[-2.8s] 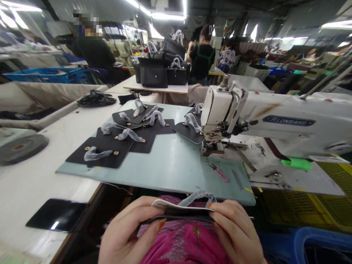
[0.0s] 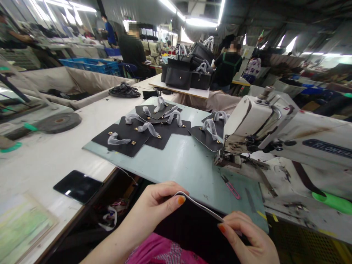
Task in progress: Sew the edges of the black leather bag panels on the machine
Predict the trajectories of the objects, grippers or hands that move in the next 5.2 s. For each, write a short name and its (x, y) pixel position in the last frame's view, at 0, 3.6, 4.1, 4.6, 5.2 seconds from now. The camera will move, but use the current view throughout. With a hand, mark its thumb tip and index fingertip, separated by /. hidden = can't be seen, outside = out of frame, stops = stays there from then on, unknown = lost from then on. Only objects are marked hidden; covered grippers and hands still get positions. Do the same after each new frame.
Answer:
black leather panel with wrapped handle: (197, 224) (212, 196) (205, 192) (189, 190) (188, 196)
right hand: (221, 224)/(223, 237) (249, 207)/(254, 193) (258, 203)/(248, 203) (242, 206)/(235, 201) (192, 187)/(187, 193)

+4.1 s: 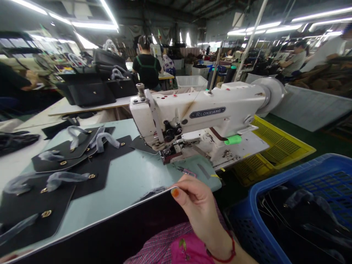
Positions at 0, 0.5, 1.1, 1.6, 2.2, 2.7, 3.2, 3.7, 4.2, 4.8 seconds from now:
black leather panel with wrapped handle: (102, 235) (121, 224) (110, 241) (87, 247) (123, 201) (137, 209) (135, 187) (142, 155) (145, 158) (145, 157)
right hand: (173, 189)/(168, 195) (185, 189)/(181, 187) (101, 232)/(114, 234) (158, 205)/(166, 212) (155, 197)/(147, 207) (152, 226)/(151, 237) (152, 201)/(159, 215) (157, 168)/(160, 180) (162, 158)/(161, 168) (161, 159)/(162, 169)

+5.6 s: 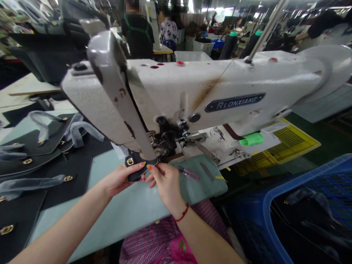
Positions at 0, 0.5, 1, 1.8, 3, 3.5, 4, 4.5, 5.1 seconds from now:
left hand: (145, 165)/(146, 166) (145, 166)/(146, 166) (145, 165)/(147, 166) (146, 165)/(146, 165) (145, 165)/(144, 169) (137, 167)/(123, 155) (151, 167)/(154, 163) (149, 167)/(153, 164) (148, 174)/(154, 167)
right hand: (150, 164)/(148, 178) (151, 164)/(150, 176) (158, 163)/(153, 174) (152, 169)/(148, 172) (155, 164)/(148, 173) (155, 163)/(154, 173) (156, 164)/(155, 175) (157, 164)/(156, 176) (158, 162)/(157, 175)

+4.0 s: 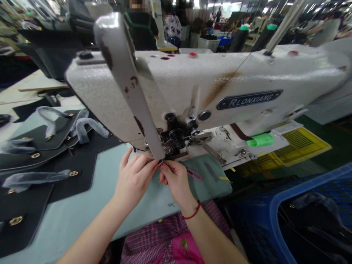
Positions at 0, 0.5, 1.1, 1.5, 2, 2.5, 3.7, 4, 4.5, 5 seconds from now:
black leather panel with wrapped handle: (139, 151) (139, 151) (143, 152) (149, 155) (147, 156) (141, 154) (139, 152) (138, 152) (135, 150) (128, 149)
left hand: (155, 165)/(159, 162) (153, 165)/(158, 163) (152, 172)/(158, 166) (145, 167)/(149, 167) (144, 161)/(150, 164) (150, 160)/(152, 158) (148, 160)/(149, 163) (148, 160)/(149, 161) (147, 159)/(149, 163) (149, 164)/(151, 164)
right hand: (161, 162)/(159, 174) (162, 162)/(160, 174) (163, 161)/(162, 174) (162, 160)/(163, 172) (162, 160)/(161, 170) (162, 161)/(163, 172) (157, 159)/(150, 176) (157, 158)/(151, 175) (156, 157)/(149, 175) (157, 159)/(158, 178)

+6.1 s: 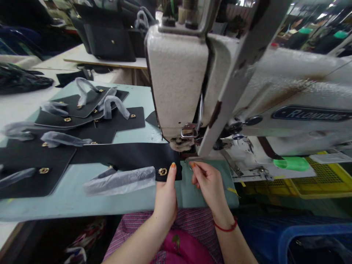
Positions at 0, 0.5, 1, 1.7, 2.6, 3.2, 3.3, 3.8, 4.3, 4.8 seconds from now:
black leather panel with wrapped handle: (132, 161) (139, 164) stops
pink thread snips: (202, 175) (202, 175) (173, 159) (168, 150) (211, 192) (208, 196) (208, 194) (201, 189) (198, 187) (198, 176)
black leather panel with wrapped handle: (153, 120) (153, 120) (162, 112) (163, 107) (159, 111) (155, 115) stops
left hand: (175, 164)/(173, 158) (150, 135)/(157, 128) (156, 119)/(155, 121) (152, 114)/(151, 116) (162, 116)/(164, 114) (142, 237)/(155, 227) (149, 240)/(163, 233) (161, 229)/(172, 224) (159, 231)/(170, 229) (157, 217)/(165, 207)
right hand: (194, 165)/(189, 168) (206, 177)/(203, 175) (177, 165)/(177, 165) (173, 157)/(174, 160) (209, 196)/(204, 192) (208, 195)/(201, 194) (208, 195)/(201, 194) (202, 191)/(197, 190) (199, 190)/(196, 188) (200, 180)/(199, 177)

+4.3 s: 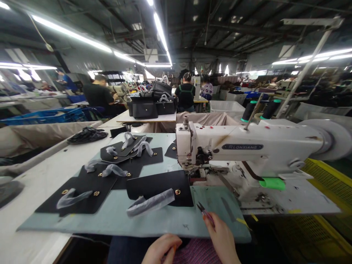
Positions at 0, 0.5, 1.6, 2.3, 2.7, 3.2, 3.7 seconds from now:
black leather panel with wrapped handle: (159, 189) (159, 189) (155, 190) (152, 194) (153, 190) stops
pink thread snips: (205, 213) (205, 203) (206, 187) stops
left hand: (173, 246)/(183, 245) (172, 233)/(178, 223) (170, 199)/(176, 186) (170, 198)/(172, 191) (170, 190)/(172, 187) (169, 184)/(172, 184) (170, 183)/(171, 175)
right hand: (207, 216)/(205, 218) (208, 207)/(208, 207) (186, 185)/(190, 198) (186, 186)/(192, 199) (186, 181)/(192, 192) (186, 191)/(188, 204) (186, 192)/(184, 207)

